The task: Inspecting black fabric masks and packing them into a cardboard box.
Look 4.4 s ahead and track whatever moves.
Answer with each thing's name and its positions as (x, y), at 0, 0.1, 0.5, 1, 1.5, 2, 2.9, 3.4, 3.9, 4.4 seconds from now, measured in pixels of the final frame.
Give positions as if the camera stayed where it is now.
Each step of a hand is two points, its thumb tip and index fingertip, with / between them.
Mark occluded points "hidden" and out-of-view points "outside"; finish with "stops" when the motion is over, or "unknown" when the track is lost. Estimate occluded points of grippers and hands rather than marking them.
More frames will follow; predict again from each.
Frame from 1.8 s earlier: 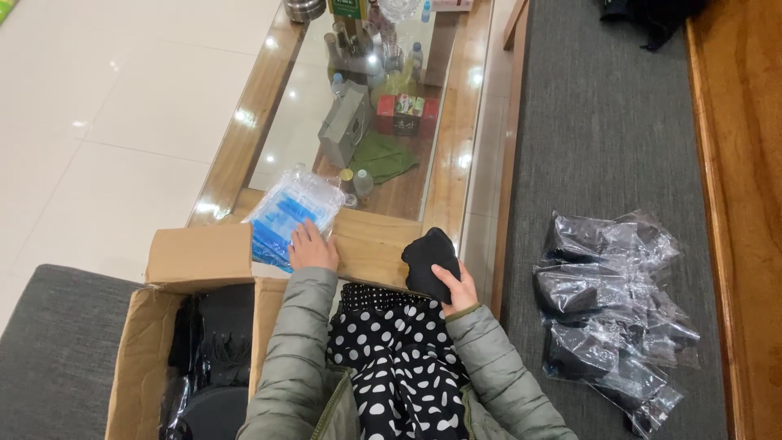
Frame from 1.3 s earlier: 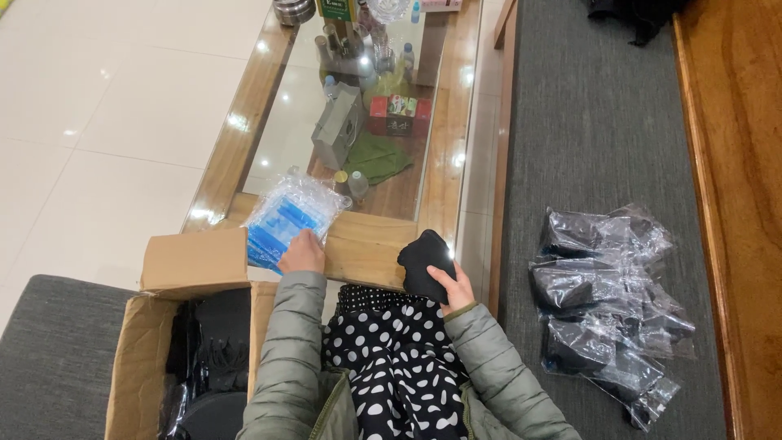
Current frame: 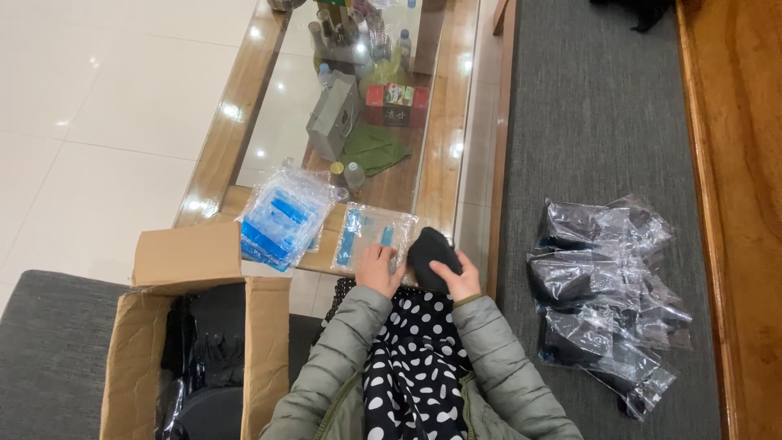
small stack of black masks: (431, 258) (428, 259) (422, 262) (426, 261) (430, 260) (418, 265) (399, 267) (367, 246) (398, 256) (416, 253)
clear plastic bag with blue print: (373, 238) (372, 238) (375, 227) (387, 228) (409, 232) (400, 248) (400, 265) (380, 245) (398, 256) (413, 253)
left hand: (405, 264)/(395, 255) (401, 262)/(396, 258) (390, 250)/(387, 252) (406, 262)/(403, 262) (403, 266)/(344, 244) (422, 278)/(411, 258) (393, 278)/(386, 255) (367, 255)/(369, 252) (392, 278)/(366, 225) (406, 268)/(403, 240)
right hand: (424, 261)/(449, 248) (424, 263)/(447, 250) (414, 265)/(426, 254) (414, 265)/(425, 254) (425, 249)/(432, 247) (418, 247)/(423, 249) (422, 279)/(423, 249) (439, 255)/(471, 227) (418, 273)/(425, 240) (417, 271)/(428, 235)

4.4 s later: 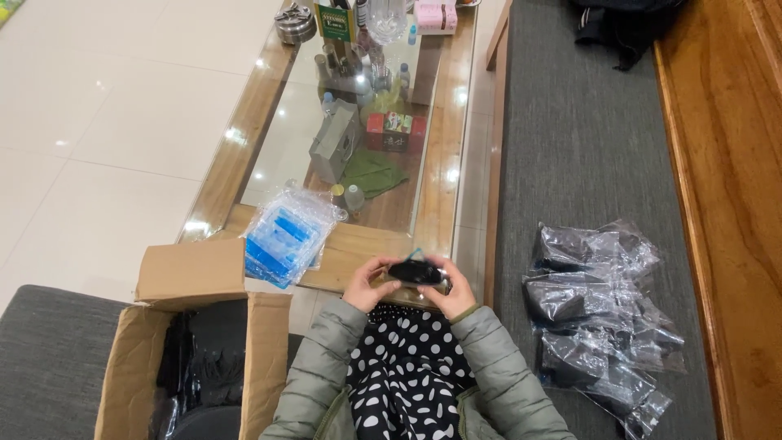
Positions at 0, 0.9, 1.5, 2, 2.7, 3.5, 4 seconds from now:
small stack of black masks: (414, 271) (419, 280) (426, 279) (427, 279) (538, 311) (556, 341) (546, 347)
clear plastic bag with blue print: (412, 271) (414, 280) (420, 277) (422, 276) (554, 309) (571, 341) (558, 346)
left hand: (405, 285)/(402, 258) (404, 276)/(404, 265) (406, 275)/(404, 268) (407, 275)/(404, 268) (384, 309)/(385, 303) (380, 307)/(381, 302) (308, 299)/(303, 289)
right hand: (416, 289)/(427, 254) (415, 290)/(421, 265) (416, 286)/(425, 262) (418, 287)/(426, 263) (556, 309)/(575, 310) (580, 347)/(628, 348) (441, 296)/(443, 280)

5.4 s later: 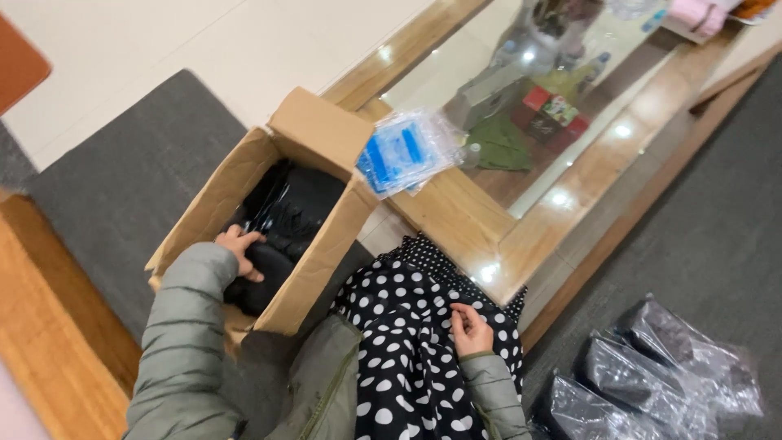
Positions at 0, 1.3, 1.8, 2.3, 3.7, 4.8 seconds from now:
thick stack of black masks: (260, 274) (209, 286) (414, 248) (460, 242) (461, 250) (435, 252)
left hand: (262, 280)/(264, 241) (206, 296)/(199, 280) (409, 264)/(427, 234) (458, 255)/(471, 223) (453, 259)/(461, 230) (444, 267)/(436, 250)
right hand: (456, 313)/(452, 306) (440, 317)/(434, 311) (453, 279)/(477, 250) (467, 258)/(480, 238) (467, 262)/(479, 247) (455, 274)/(473, 251)

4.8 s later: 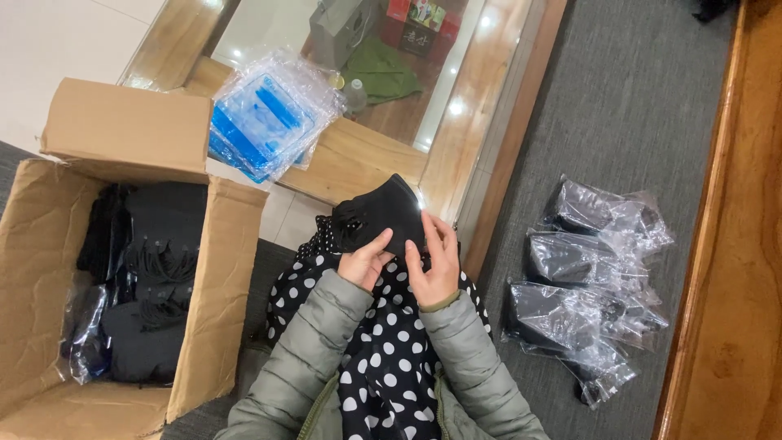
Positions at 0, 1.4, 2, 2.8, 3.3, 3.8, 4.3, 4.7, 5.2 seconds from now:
thick stack of black masks: (380, 219) (359, 221) (360, 220) (362, 223) (362, 224) (363, 229) (357, 232) (358, 229) (362, 226)
left hand: (393, 232)/(381, 213) (373, 236)/(360, 218) (372, 237)/(361, 218) (371, 237)/(364, 222) (371, 237)/(363, 223) (377, 241)/(361, 219) (381, 245)/(365, 226) stops
right hand: (409, 241)/(424, 211) (450, 217)/(455, 218) (438, 217)/(451, 203) (437, 216)/(448, 203) (435, 219)/(439, 206) (406, 218)/(401, 208) (384, 215)/(386, 209) (388, 238)/(392, 231) (402, 235)/(397, 228)

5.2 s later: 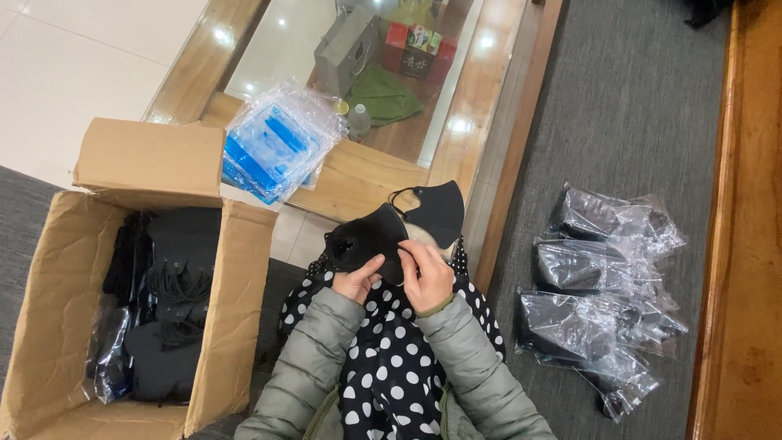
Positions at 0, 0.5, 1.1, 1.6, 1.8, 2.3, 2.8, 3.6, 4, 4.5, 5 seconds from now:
black fabric mask: (380, 238) (436, 210) (438, 209) (434, 207) (434, 206) (434, 207) (437, 204) (437, 204) (437, 204) hidden hidden
black fabric mask: hidden hidden hidden hidden hidden hidden hidden (377, 233) (377, 242) (436, 206) (435, 206)
right hand: (403, 249)/(398, 243) (455, 229)/(455, 226) (444, 233)/(467, 216) (436, 233)/(457, 216) (436, 231)/(457, 214) (438, 230)/(462, 210) (386, 230)/(391, 208) (387, 252)/(385, 246) (401, 242)/(399, 237) (454, 226)/(456, 222) (442, 226)/(459, 206)

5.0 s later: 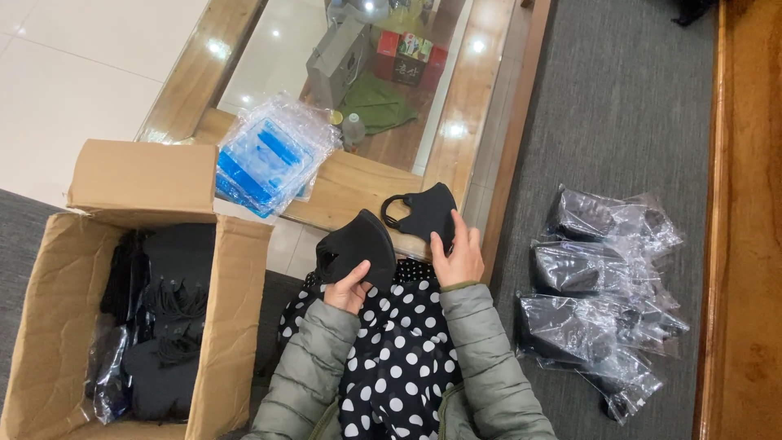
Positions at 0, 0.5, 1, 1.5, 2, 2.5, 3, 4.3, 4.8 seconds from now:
black fabric mask: hidden hidden hidden hidden hidden hidden (373, 244) (430, 215) (428, 213)
left hand: (366, 269)/(357, 250) (367, 261)/(361, 248) (367, 261)/(364, 250) (370, 266)/(363, 255) (383, 268)/(370, 253) (385, 267)/(374, 253) (372, 263)/(363, 248) (364, 263)/(357, 247) (363, 263)/(359, 248)
right hand: (437, 234)/(454, 213) (432, 236)/(446, 217) (432, 235)/(446, 216) (435, 233)/(451, 214) (390, 241)/(392, 221) (381, 248)/(385, 239) (384, 263)/(383, 257) (446, 233)/(465, 222) (433, 234)/(442, 219)

